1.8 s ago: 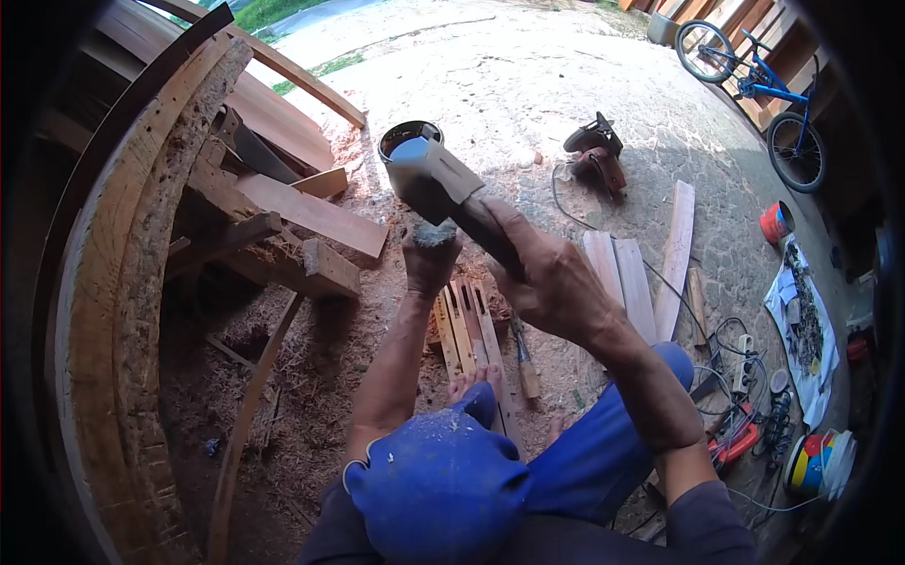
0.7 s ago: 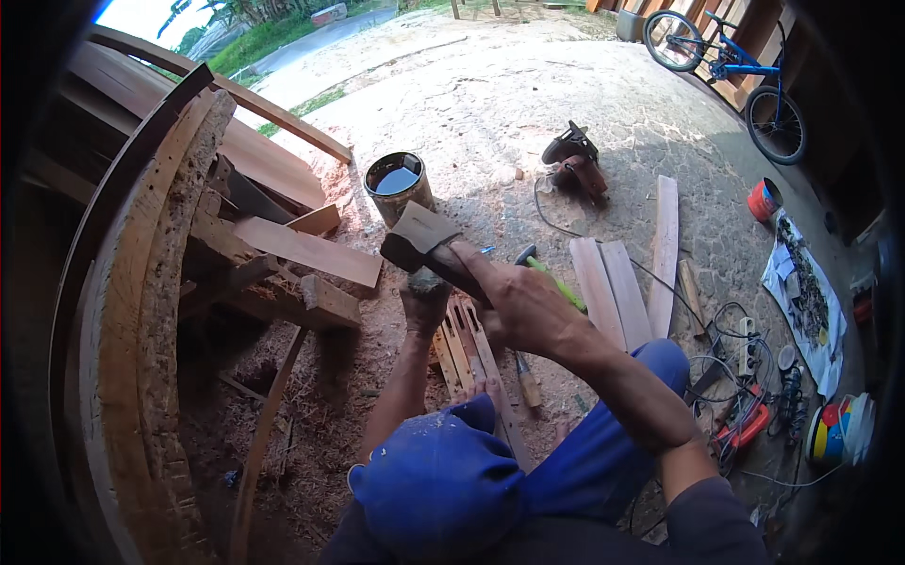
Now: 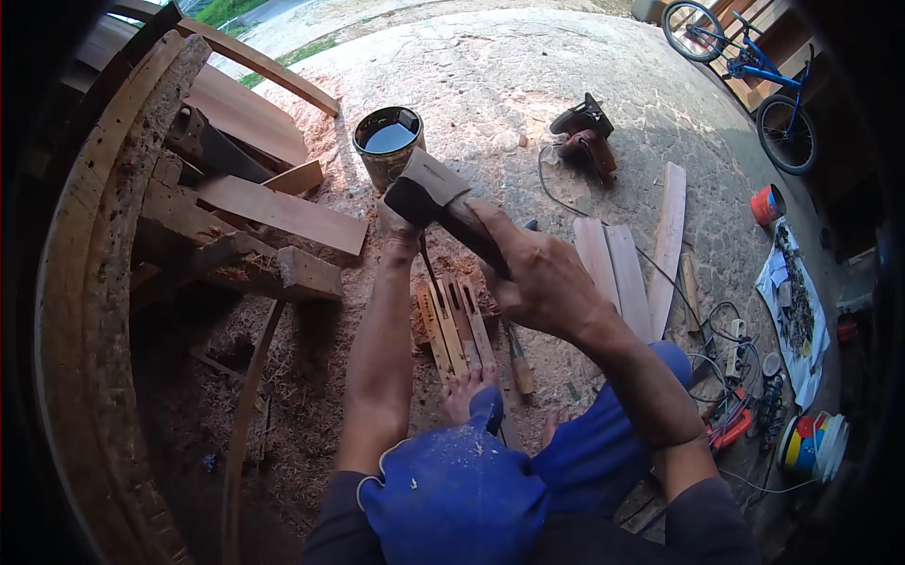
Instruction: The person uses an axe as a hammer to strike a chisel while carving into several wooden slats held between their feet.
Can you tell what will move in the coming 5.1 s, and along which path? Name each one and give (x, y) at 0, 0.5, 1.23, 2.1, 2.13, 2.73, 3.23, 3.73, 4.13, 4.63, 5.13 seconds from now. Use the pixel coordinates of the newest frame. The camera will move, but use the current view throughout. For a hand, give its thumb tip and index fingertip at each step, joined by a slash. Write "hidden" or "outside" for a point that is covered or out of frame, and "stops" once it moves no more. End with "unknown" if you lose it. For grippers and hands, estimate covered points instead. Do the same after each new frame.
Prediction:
axe with wooden handle: (461, 222) (437, 142) (423, 157) (573, 274) (572, 271) (562, 304) (587, 267) (636, 261) (618, 279) (582, 292) (581, 294)
narrow chisel with dark mushroomed handle: (420, 240) (432, 215) (431, 219) (409, 311) (405, 320) (397, 297) (400, 316) stops
wide chisel with light wooden handle: (518, 356) (518, 356) (518, 356) (518, 356) (518, 356) (518, 356) (515, 328) (547, 317) (390, 253) (411, 268) (412, 262)
left hand: (436, 200)/(432, 194) (453, 190)/(448, 189) (447, 195)/(444, 192) (472, 328)/(447, 286) (469, 323)/(444, 283) (408, 294)/(384, 273) (531, 367)/(539, 363) (552, 329)/(563, 318) (414, 230)/(404, 226) (439, 254)/(426, 253) (439, 247)/(427, 250)
right hand: (500, 271)/(484, 209) (486, 184)/(469, 160) (471, 178)/(444, 167) (561, 311)/(567, 275) (561, 310)/(567, 273) (556, 326)/(558, 311) (579, 284)/(575, 281) (627, 288)/(626, 276) (602, 307)/(603, 283) (570, 327)/(569, 300) (567, 327)/(568, 300)

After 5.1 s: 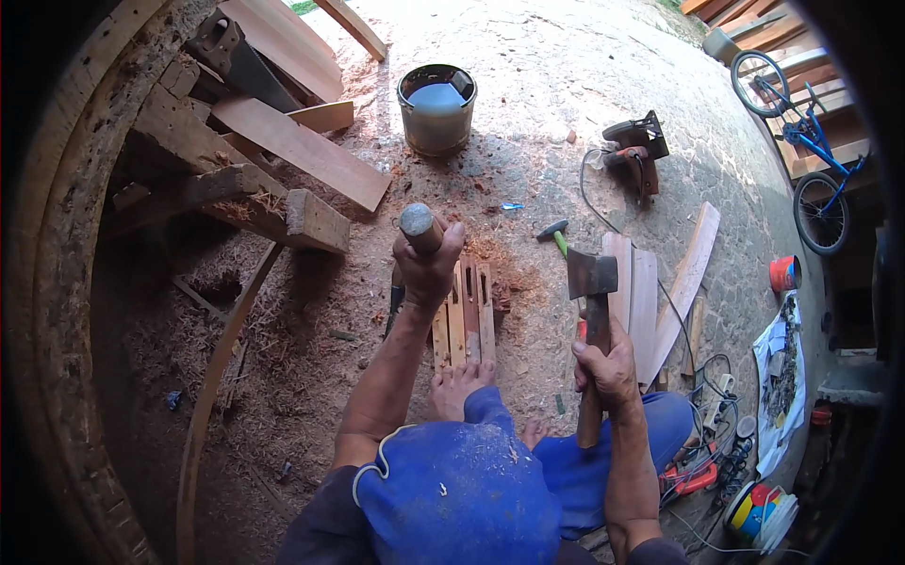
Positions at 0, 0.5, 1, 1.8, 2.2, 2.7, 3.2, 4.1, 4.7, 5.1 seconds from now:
axe with wooden handle: (597, 314) (496, 222) (470, 228) (489, 239) (558, 281) (561, 286) (481, 258) (511, 290) (591, 311) (576, 314)
wide chisel with light wooden handle: (423, 237) (432, 248) (441, 258) (433, 240) (429, 231) (420, 241) (435, 275) (462, 336) (485, 206) (477, 215)
left hand: (457, 228)/(443, 228) (453, 231)/(445, 215) (473, 230)/(462, 216) (494, 243)/(484, 233) (470, 226)/(455, 228) (458, 236)/(444, 238) (462, 256)/(448, 236) (489, 306)/(475, 299) (522, 216)/(500, 209) (501, 226)/(488, 225)
right hand: (576, 346)/(581, 315) (539, 263)/(521, 205) (528, 253)/(505, 217) (536, 264)/(517, 223) (543, 316)/(550, 265) (542, 320)/(551, 268) (524, 283)/(518, 250) (529, 327)/(525, 280) (562, 334)/(573, 306) (552, 336)/(561, 306)

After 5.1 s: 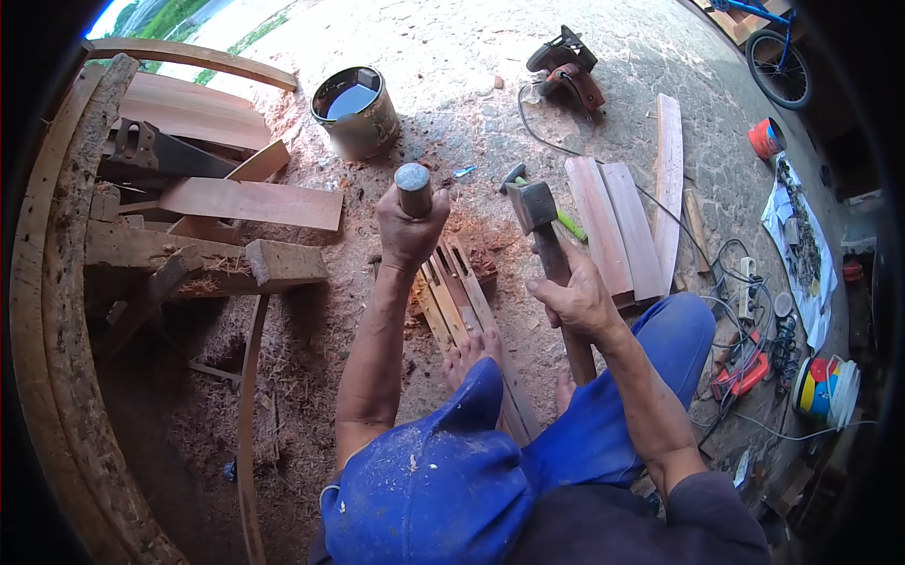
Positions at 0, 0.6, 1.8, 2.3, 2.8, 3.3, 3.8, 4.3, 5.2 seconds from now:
axe with wooden handle: (550, 251) (440, 225) (459, 206) (433, 227) (494, 232) (467, 232) (651, 234) (634, 244) (590, 244)
narrow chisel with dark mushroomed handle: (376, 268) (376, 268) (376, 268) (376, 268) (376, 268) (376, 268) (376, 268) (365, 277) (328, 227)
wide chisel with light wooden handle: (414, 195) hidden (407, 246) (414, 259) (408, 221) (409, 255) (519, 253) (516, 290) (516, 290)
left hand: (443, 195)/(431, 199) (437, 227)/(421, 213) (440, 238)/(426, 243) (441, 248)/(433, 241) (432, 212)/(420, 220) (434, 229)/(424, 214) (552, 288)/(549, 288) (396, 258)/(384, 253) (381, 197)/(366, 200)
right hand: (531, 283)/(533, 250) (493, 250)/(466, 212) (492, 253)/(477, 195) (485, 257)/(462, 212) (510, 267)/(496, 219) (506, 261)/(488, 219) (624, 258)/(633, 231) (612, 270)/(617, 244) (572, 279)/(575, 253)

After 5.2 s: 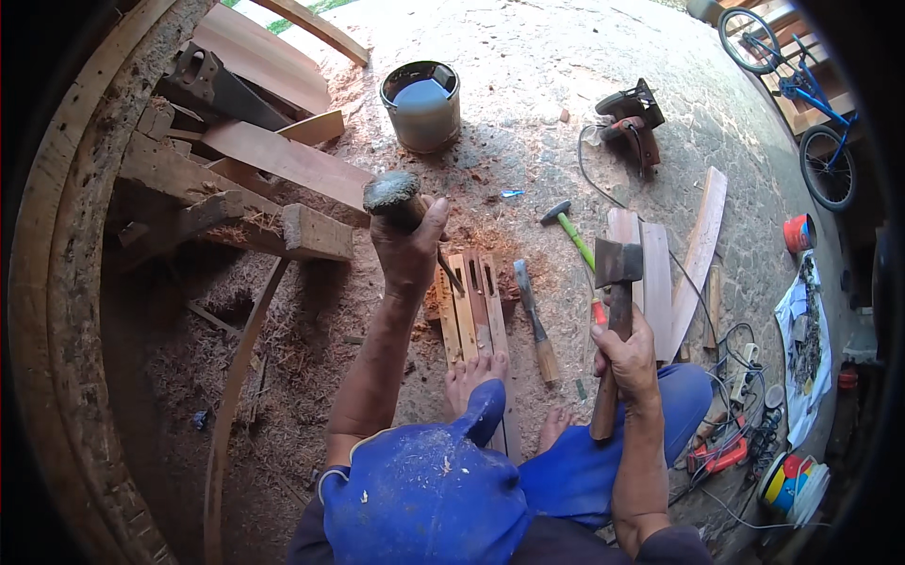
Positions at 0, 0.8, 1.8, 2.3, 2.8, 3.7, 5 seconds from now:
axe with wooden handle: (619, 299) (609, 305) (507, 255) hidden (560, 309) (546, 327) (480, 200)
narrow chisel with dark mushroomed handle: (410, 223) (442, 256) (446, 339) (418, 327) (416, 245) (395, 175) (440, 204)
left hand: (439, 200)/(423, 199) (460, 224)/(453, 229) (490, 267)/(481, 253) (494, 270)/(477, 276) (489, 229)/(474, 236) (446, 195)/(444, 218) (468, 189)/(464, 181)
right hand: (595, 328)/(602, 304) (586, 332)/(593, 311) (531, 315)/(526, 235) unknown

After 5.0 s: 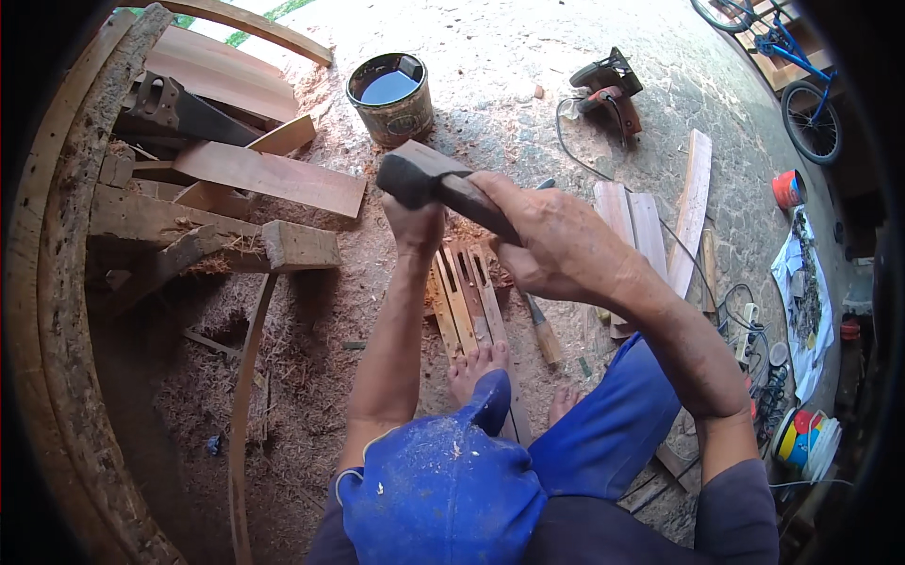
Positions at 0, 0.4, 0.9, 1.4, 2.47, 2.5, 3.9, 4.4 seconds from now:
axe with wooden handle: (461, 196) (442, 116) (441, 179) (557, 261) (587, 268) (586, 268) (464, 225) (470, 167)
narrow chisel with dark mushroomed handle: (417, 219) (416, 197) (417, 213) (423, 198) (411, 188) (410, 191) (425, 250) (422, 209)
left hand: (449, 182)/(443, 174) (448, 173)/(445, 172) (441, 185)/(438, 186) (438, 158)/(440, 168) (448, 150)/(439, 163) (447, 153)/(438, 165) (451, 195)/(444, 185) (452, 185)/(444, 184)
right hand: (514, 232)/(496, 189) (501, 127)/(480, 97) (500, 186)/(469, 155) (545, 298)/(549, 258) (573, 303)/(578, 273) (570, 303)/(576, 272) (503, 249)/(493, 217) (517, 202)/(497, 147)

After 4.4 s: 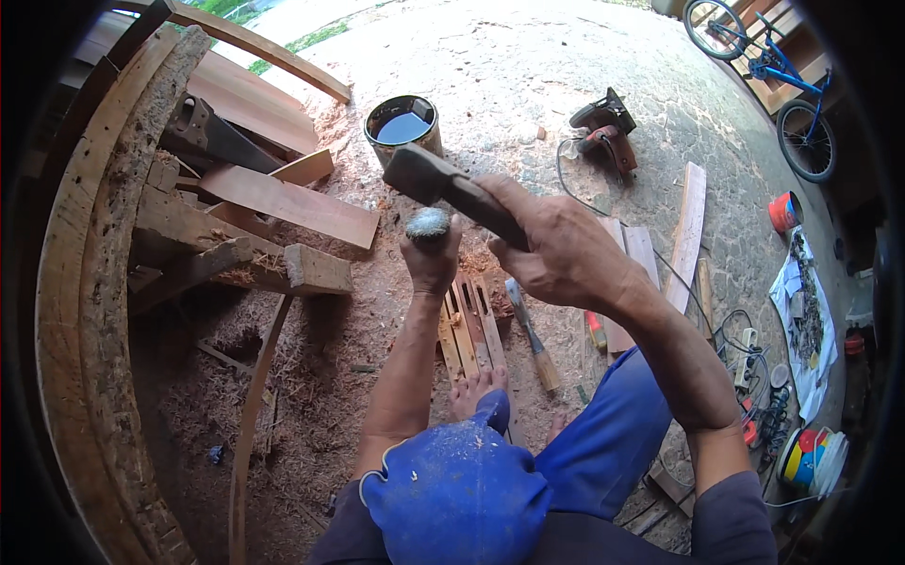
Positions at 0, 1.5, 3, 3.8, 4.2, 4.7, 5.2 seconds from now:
axe with wooden handle: (470, 201) (584, 287) (472, 312) (492, 277) (454, 245) (467, 222) (576, 280)
narrow chisel with dark mushroomed handle: (430, 240) (416, 213) hidden (435, 300) (422, 250) (432, 251) (423, 228)
left hand: (457, 218)/(450, 218) (453, 193)/(439, 196) (462, 278)/(458, 262) (471, 284)/(462, 277) (431, 223)/(430, 216) (452, 208)/(446, 202) (459, 217)/(449, 215)
right hand: (508, 231)/(492, 184) (566, 318)/(574, 284) (514, 325)/(498, 294) (518, 329)/(531, 274) (496, 289)/(483, 242) (508, 245)/(497, 215) (564, 313)/(571, 279)

